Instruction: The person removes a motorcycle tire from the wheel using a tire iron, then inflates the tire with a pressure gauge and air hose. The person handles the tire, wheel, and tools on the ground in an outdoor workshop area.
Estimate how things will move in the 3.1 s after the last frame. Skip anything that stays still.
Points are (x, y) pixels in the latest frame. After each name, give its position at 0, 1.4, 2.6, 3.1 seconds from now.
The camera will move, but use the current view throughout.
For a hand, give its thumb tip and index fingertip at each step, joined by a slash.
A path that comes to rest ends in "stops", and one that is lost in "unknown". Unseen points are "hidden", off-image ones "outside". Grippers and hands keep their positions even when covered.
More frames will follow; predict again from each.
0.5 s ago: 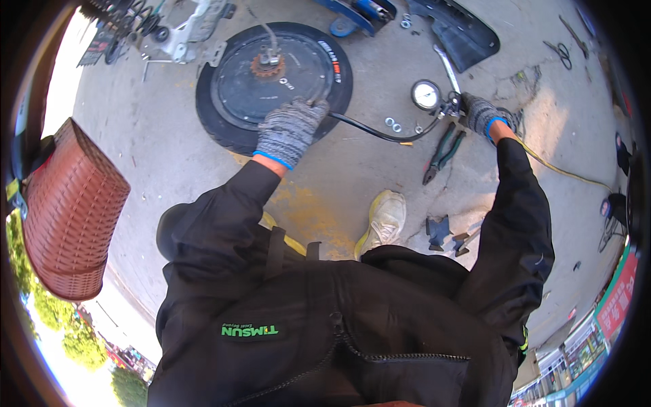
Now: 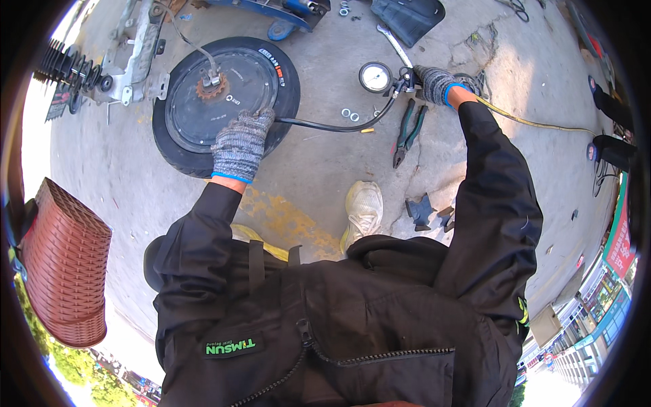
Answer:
tire inflator with pressure gauge and air hose: (397, 81) (399, 79) (469, 70) (463, 65)
left hand: (256, 129)/(265, 112) (254, 128)/(263, 113) (371, 173)/(360, 146) (221, 166)/(224, 142)
right hand: (421, 92)/(415, 75) (416, 98)/(416, 74) (474, 82)/(487, 72) (275, 142)/(249, 125)

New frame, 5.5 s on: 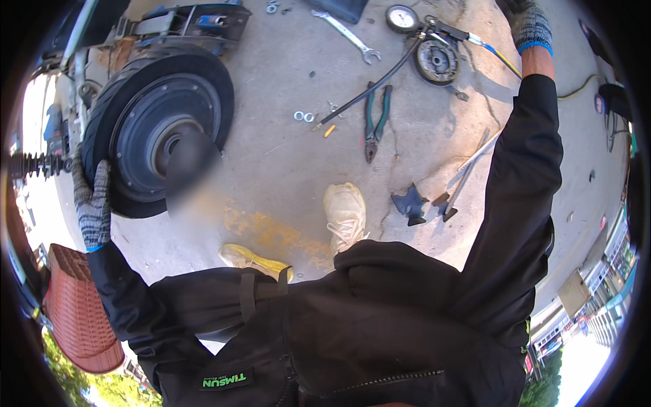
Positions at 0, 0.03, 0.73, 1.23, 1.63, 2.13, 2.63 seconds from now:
black motorcycle wheel with tire: (158, 132) (162, 127) (160, 126) (138, 145) stops
round metal drum brake plate: (436, 60) (436, 60) (451, 92) (234, 122) (167, 203) (194, 177) (222, 194)
left hand: (103, 159)/(81, 142) (103, 158)/(82, 142) (117, 161)/(88, 148) (237, 112)/(229, 69) (166, 178)/(161, 77) (147, 181)/(208, 149) (203, 218)/(218, 195)
right hand: outside outside (440, 104)/(448, 129) (325, 198)/(346, 159) (291, 173)/(309, 91) (264, 200)/(268, 184) (336, 173)/(311, 163)

